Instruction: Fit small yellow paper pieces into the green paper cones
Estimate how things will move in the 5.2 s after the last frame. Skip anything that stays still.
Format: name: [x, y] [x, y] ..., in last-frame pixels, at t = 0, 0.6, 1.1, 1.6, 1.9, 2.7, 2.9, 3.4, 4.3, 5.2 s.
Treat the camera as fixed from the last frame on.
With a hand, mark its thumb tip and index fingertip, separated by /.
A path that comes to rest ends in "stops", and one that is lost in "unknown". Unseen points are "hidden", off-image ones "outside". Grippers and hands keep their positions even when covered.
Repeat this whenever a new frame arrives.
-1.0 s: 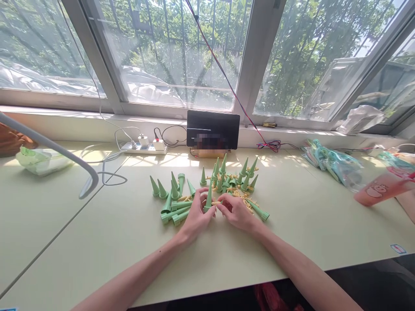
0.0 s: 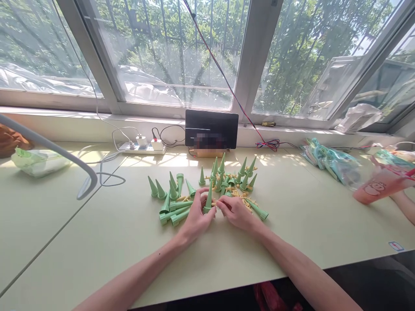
left hand: [217, 206]/[212, 192] [217, 206]/[212, 191] [218, 207]/[213, 192] [217, 206]/[212, 191] [217, 205]/[212, 192] [217, 206]/[213, 192] [217, 206]/[213, 192] [218, 207]/[213, 192] [220, 210]/[216, 193] [220, 210]/[221, 211]
right hand: [218, 203]/[221, 212] [219, 201]/[221, 209] [219, 202]/[216, 200] stops

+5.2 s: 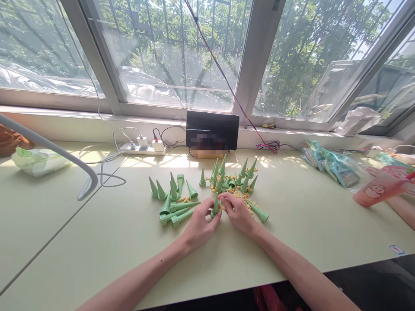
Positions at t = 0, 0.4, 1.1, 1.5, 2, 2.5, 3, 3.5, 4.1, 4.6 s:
green paper cone: [215, 206] [217, 208] [217, 207] [218, 207] [220, 208] [221, 211] [223, 214] [227, 212] [226, 218] [226, 217]
small yellow paper piece: [222, 207] [223, 208] [225, 210] [226, 210] [225, 211] [226, 213] [229, 211] [232, 209] hidden hidden
left hand: [221, 212]/[221, 212] [220, 211]/[220, 216] [226, 211]/[223, 211] [228, 212]/[225, 212] [227, 214]/[224, 215] [225, 216]/[224, 219] [225, 217]/[228, 213] [219, 202]/[215, 206] [228, 212]/[222, 227] [228, 218]/[222, 226]
right hand: [223, 199]/[218, 203] [223, 199]/[218, 203] [226, 196]/[221, 199] [227, 196]/[223, 202] [227, 198]/[222, 203] [229, 193]/[223, 199] [230, 191]/[224, 198] [238, 190]/[232, 196] stops

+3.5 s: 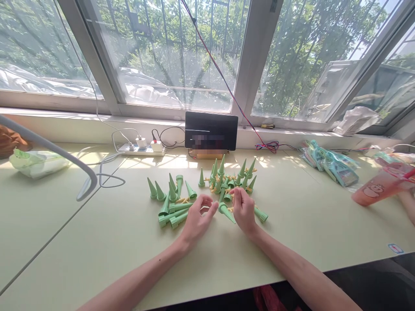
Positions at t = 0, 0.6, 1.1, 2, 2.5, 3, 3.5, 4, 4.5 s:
green paper cone: [226, 213] [225, 219] [225, 217] [228, 213] [225, 217] [221, 219] [220, 217] [220, 216] [220, 211]
left hand: [218, 203]/[214, 206] [227, 213]/[221, 227] [227, 218]/[221, 226] [224, 218]/[227, 220] [217, 217]/[228, 213] [219, 207]/[213, 218] [224, 215]/[211, 228] [225, 218]/[212, 227] [227, 220]/[216, 217]
right hand: [237, 191]/[231, 197] [234, 194]/[229, 200] [235, 192]/[229, 199] [234, 191]/[229, 200] [228, 192]/[224, 201] [223, 195]/[221, 205] [220, 198]/[219, 209] [220, 197]/[221, 209] [222, 196]/[223, 206]

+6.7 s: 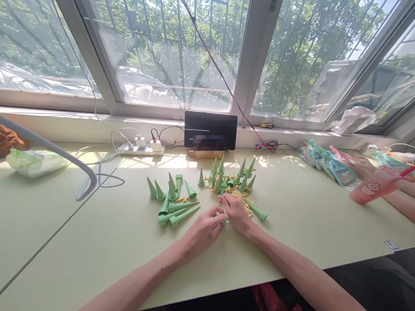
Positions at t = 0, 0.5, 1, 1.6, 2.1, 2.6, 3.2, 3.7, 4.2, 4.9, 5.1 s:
green paper cone: [221, 216] [223, 220] [225, 226] [227, 231] [220, 214] [219, 214] [214, 207] [214, 207] [216, 210] [212, 211] [210, 207]
small yellow paper piece: hidden hidden hidden hidden [225, 213] [225, 213] [219, 207] [219, 206] hidden hidden hidden
left hand: [221, 222]/[230, 224] [222, 224]/[230, 228] [223, 227]/[231, 234] [222, 228]/[229, 236] [220, 218]/[223, 217] [220, 218]/[221, 217] [214, 211]/[214, 214] [216, 212]/[212, 215] [216, 214]/[212, 217] [211, 213]/[209, 216] [211, 210]/[208, 211]
right hand: [221, 196]/[221, 207] [221, 196]/[221, 207] [220, 196]/[222, 208] [221, 196]/[222, 208] [224, 192]/[223, 205] [224, 192]/[224, 205] [224, 192]/[225, 205] [222, 197]/[222, 208] [216, 205]/[220, 213] [212, 207]/[219, 215] [210, 203]/[217, 211]

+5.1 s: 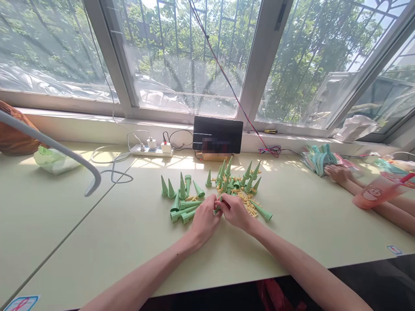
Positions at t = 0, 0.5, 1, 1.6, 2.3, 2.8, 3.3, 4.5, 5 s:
green paper cone: [218, 206] [213, 194] [212, 192] [212, 188] stops
left hand: [218, 209]/[216, 209] [214, 202]/[210, 202] [224, 229]/[222, 233] [224, 231]/[221, 234] [224, 229]/[222, 232] [225, 226]/[222, 231] stops
right hand: [218, 202]/[224, 210] [213, 191]/[221, 197] [212, 185]/[218, 191] [212, 182]/[213, 188] [234, 189]/[235, 196] [244, 191]/[240, 188] [246, 193]/[241, 188] [247, 194]/[239, 193] [247, 198]/[238, 197]

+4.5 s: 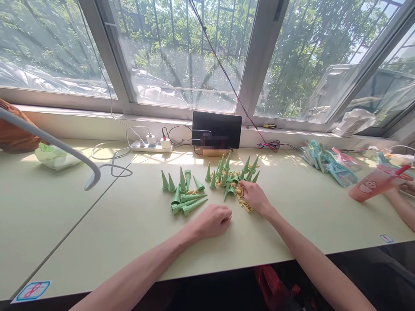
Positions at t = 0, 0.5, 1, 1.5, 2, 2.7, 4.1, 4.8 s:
left hand: [225, 218]/[221, 224] [225, 218]/[222, 225] [228, 213]/[228, 218] [228, 212]/[235, 202] [228, 212]/[236, 197] [228, 211]/[235, 194] [229, 211]/[234, 199] [229, 211]/[235, 201]
right hand: [245, 188]/[238, 187] [245, 192]/[237, 191] [247, 192]/[241, 195] [238, 193]/[237, 192] [239, 193]/[238, 184] [240, 195]/[240, 186] [249, 195]/[249, 188] [250, 203]/[250, 190]

